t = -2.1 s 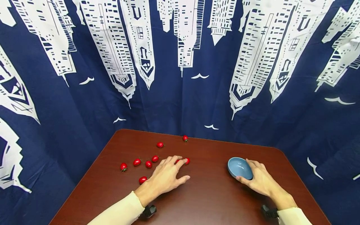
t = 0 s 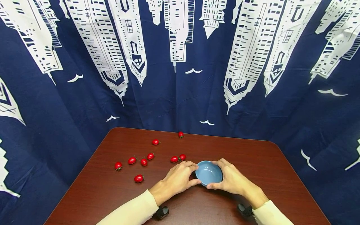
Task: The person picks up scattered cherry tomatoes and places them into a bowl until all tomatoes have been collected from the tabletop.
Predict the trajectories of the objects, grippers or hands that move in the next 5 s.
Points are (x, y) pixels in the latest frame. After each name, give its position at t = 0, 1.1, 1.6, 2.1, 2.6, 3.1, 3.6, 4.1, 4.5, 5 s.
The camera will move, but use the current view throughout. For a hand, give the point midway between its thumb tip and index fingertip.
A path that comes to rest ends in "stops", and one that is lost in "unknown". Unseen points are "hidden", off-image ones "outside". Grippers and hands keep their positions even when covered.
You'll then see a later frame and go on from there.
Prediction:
small blue bowl: (209, 174) (193, 181) stops
red cherry tomato: (174, 159) (174, 159) (174, 159) (174, 159) (174, 159) (174, 159) (173, 159) (172, 157) (175, 158) (182, 163)
left hand: (203, 174) (186, 182) (186, 179) (180, 162) (182, 158) (180, 158) (179, 158) (179, 158) (181, 159) (187, 164)
right hand: (213, 174) (199, 181) stops

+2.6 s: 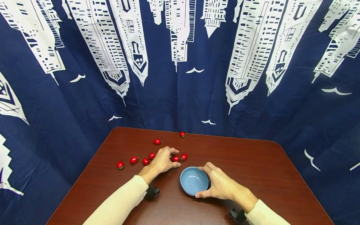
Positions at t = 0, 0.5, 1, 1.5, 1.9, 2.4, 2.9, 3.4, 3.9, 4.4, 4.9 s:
red cherry tomato: (176, 159) (176, 159) (174, 158) (174, 157) (177, 158) (183, 163) (190, 170) (191, 171) (190, 176) stops
left hand: (183, 158) (182, 158) (181, 158) (180, 157) (183, 159) (189, 164) (195, 172) (197, 173) (195, 167) (188, 158) (188, 156)

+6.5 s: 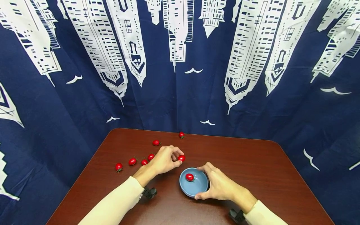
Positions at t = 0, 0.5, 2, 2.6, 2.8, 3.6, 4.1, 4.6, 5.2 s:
red cherry tomato: (181, 159) (189, 167) (198, 182) stops
left hand: (186, 159) (193, 168) (203, 176) (199, 166) (196, 159) (188, 144) (187, 140) (189, 138) (188, 143)

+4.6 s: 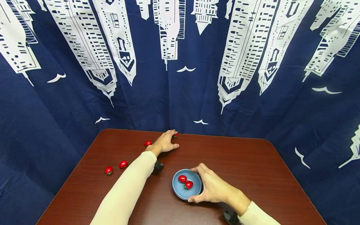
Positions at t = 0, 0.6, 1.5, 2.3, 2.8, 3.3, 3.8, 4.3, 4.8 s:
red cherry tomato: (175, 135) (176, 142) (175, 148) (177, 155) (179, 165) (179, 172) (180, 178) (179, 182) (183, 192)
left hand: (182, 139) (181, 143) (181, 149) (182, 157) (184, 166) (185, 175) (185, 180) (186, 180) (181, 180)

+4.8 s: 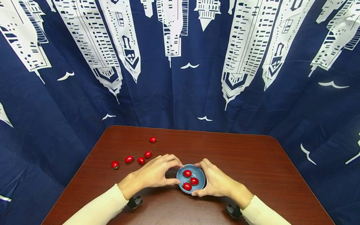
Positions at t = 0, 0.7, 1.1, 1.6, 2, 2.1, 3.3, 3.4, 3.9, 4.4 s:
red cherry tomato: hidden hidden (136, 178) (136, 178) (137, 178) (137, 178) (140, 176) (141, 176) (147, 172) (156, 171)
left hand: (185, 175) (165, 173) (153, 177) (144, 177) (144, 178) (144, 179) (146, 179) (147, 178) (153, 174) (161, 173)

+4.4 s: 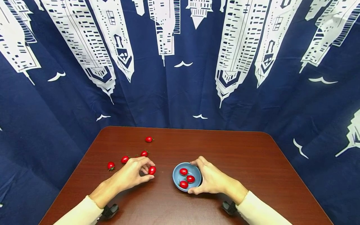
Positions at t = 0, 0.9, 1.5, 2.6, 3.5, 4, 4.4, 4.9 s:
red cherry tomato: (152, 171) (171, 170) (176, 171) (181, 179) stops
left hand: (157, 173) (177, 172) (182, 173) (185, 170) (167, 148) (158, 141) stops

